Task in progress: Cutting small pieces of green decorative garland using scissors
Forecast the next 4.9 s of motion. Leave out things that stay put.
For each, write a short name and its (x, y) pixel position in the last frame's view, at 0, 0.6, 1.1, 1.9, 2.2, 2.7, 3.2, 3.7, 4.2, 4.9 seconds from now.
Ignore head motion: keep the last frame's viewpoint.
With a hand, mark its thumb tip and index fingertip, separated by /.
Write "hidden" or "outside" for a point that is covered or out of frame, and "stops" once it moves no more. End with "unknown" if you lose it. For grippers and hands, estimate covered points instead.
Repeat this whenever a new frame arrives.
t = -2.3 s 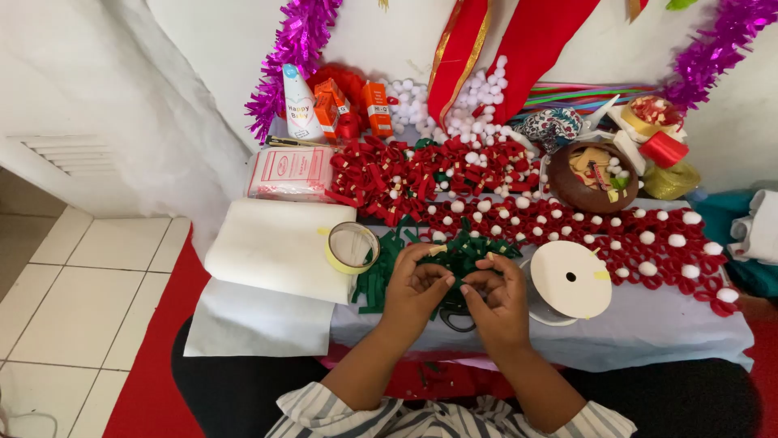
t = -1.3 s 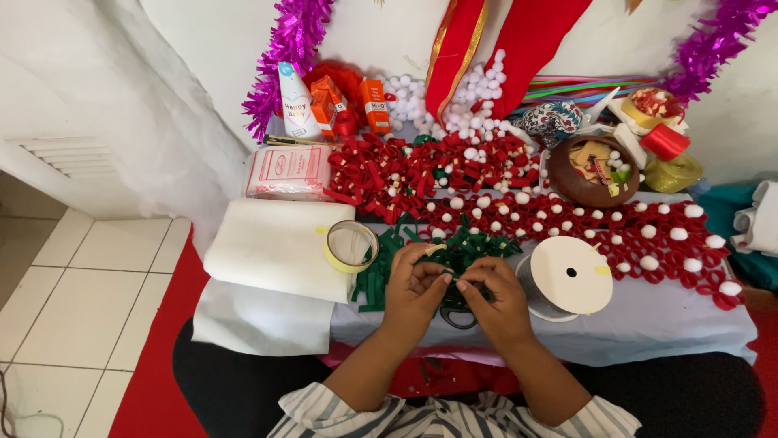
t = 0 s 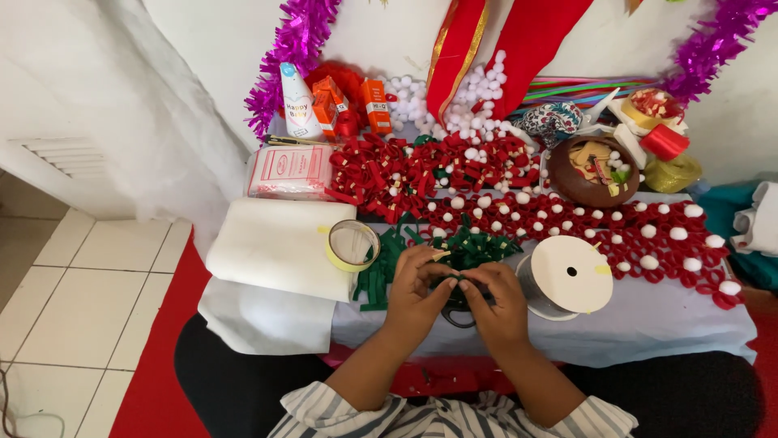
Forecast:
small green felt loop: (457, 280) (457, 279) (469, 277) (468, 278) (479, 272) (477, 276) (458, 290) (454, 288) (460, 285) (464, 291)
left hand: (454, 279)/(443, 253) (446, 274)/(435, 250) (437, 272)/(421, 236) (451, 291)/(450, 247) (430, 275)/(437, 245) (439, 302)/(448, 252) (454, 292)/(444, 249) (448, 288)/(436, 248) (452, 295)/(444, 259) (456, 296)/(449, 260)
right hand: (463, 282)/(461, 274) (465, 282)/(465, 272) (470, 280)/(469, 272) (476, 277)/(469, 280) (483, 276)/(478, 270) (478, 282)/(480, 270) (463, 295)/(471, 282) (465, 292)/(468, 282) (466, 297)/(484, 268) (472, 296)/(491, 264)

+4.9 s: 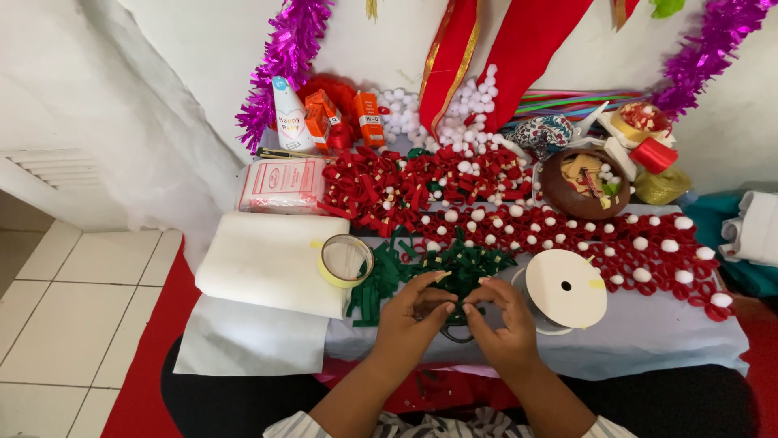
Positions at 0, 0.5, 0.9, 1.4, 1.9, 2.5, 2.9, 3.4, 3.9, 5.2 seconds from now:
small green felt loop: (458, 305) (461, 305) (458, 305) (457, 308) (454, 303) (451, 310) (452, 310) (452, 307) (452, 309) (473, 280)
left hand: (450, 311)/(443, 274) (450, 315)/(443, 277) (450, 309)/(430, 271) (451, 310)/(436, 272) (441, 303)/(427, 268) (444, 312)/(433, 269) (443, 315)/(436, 268) (441, 309)/(430, 269) (443, 310)/(435, 273) (377, 268)/(375, 248)
right hand: (467, 310)/(485, 279) (471, 309)/(485, 278) (470, 307)/(480, 278) (460, 310)/(475, 275) (466, 304)/(468, 287) (456, 306)/(454, 311) (455, 305)/(456, 310) (460, 303)/(464, 302) (458, 304)/(455, 300) (472, 277)/(477, 275)

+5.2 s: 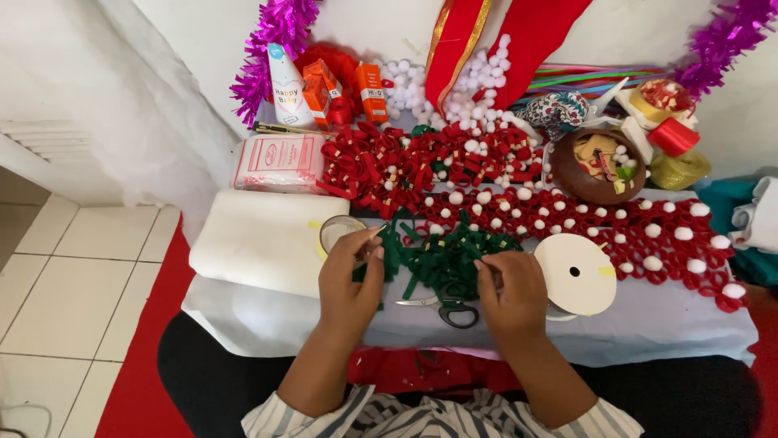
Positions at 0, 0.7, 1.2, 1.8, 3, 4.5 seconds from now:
small green felt loop: (479, 263) (465, 277) (465, 278) (466, 281) (470, 283) (473, 284)
left hand: (379, 250)/(378, 229) (418, 256)/(421, 227) (444, 240)/(439, 202) (440, 245)/(447, 212) (462, 278)/(458, 265) (467, 283)/(465, 272)
right hand: (478, 260)/(483, 258) (463, 276)/(460, 269) (463, 278)/(458, 273) (464, 277)/(458, 273) (468, 297)/(476, 279) (478, 290)/(475, 281)

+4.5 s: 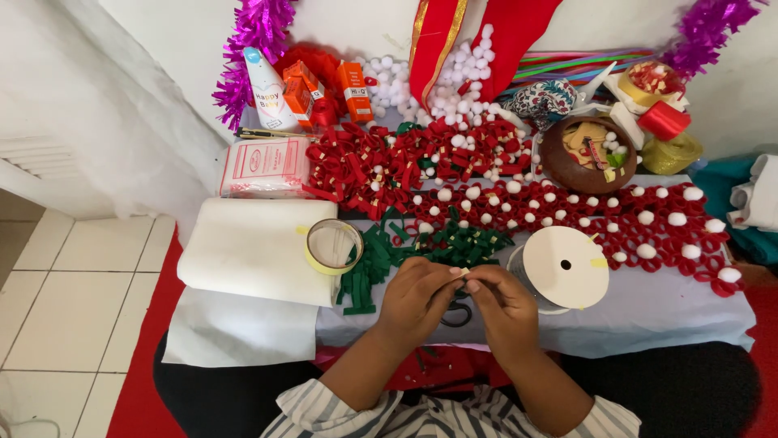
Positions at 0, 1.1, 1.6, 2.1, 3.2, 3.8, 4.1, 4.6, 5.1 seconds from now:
black-handled scissors: (455, 313) (455, 313) (455, 313) (455, 313) (455, 313) (425, 310) (424, 308) (442, 321) (502, 300)
small green felt loop: (464, 282) (461, 276) (503, 270) stops
green felt strip: hidden hidden hidden hidden hidden (354, 239) (357, 237) (390, 247) (440, 268)
left hand: (459, 282)/(454, 272) (443, 269)/(438, 245) (426, 252)/(437, 234) (360, 240)/(359, 218) (390, 260)/(377, 212) (349, 240)/(329, 200) (351, 238)/(330, 203) (380, 246)/(359, 210) (430, 265)/(405, 227)
right hand: (471, 287)/(468, 278) (466, 278)/(467, 262) (449, 289)/(445, 290) (452, 301)/(449, 297) (449, 299)/(445, 292) (452, 313)/(435, 296) (451, 315)/(441, 282) (465, 326)/(442, 300) (481, 329)/(473, 279)

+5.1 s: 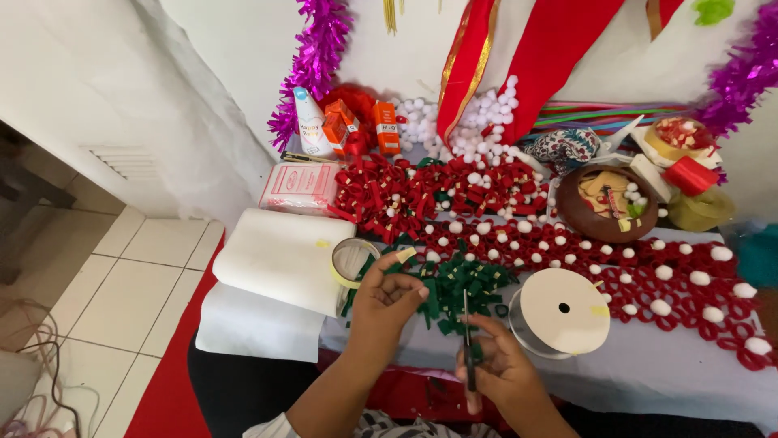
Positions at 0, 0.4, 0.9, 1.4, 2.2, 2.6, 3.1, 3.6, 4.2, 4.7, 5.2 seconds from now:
black-handled scissors: (468, 341) (481, 336) (485, 342) (490, 334) (512, 325) (511, 326) (508, 329) (514, 328) (461, 351) stops
green felt strip: (430, 299) (458, 315) (451, 310) (442, 310) (460, 342) (459, 338) (468, 344) (450, 318) (436, 299) (450, 316) (450, 318)
left hand: (421, 295)/(404, 256) (449, 307)/(430, 263) (441, 303)/(425, 263) (435, 304)/(421, 266) (451, 330)/(450, 290) (447, 328)/(449, 292) (457, 336)/(458, 301) (440, 310)/(435, 283) (425, 291)/(416, 260) (441, 309)/(429, 272) (440, 308)/(428, 272)
right hand: (462, 367)/(466, 316) (477, 355)/(473, 324) (453, 360)/(471, 319) (466, 358)/(483, 319) (534, 348)/(492, 313) (527, 347)/(490, 311) (511, 344)/(487, 312) (510, 344)/(502, 309) (446, 372)/(450, 350) stops

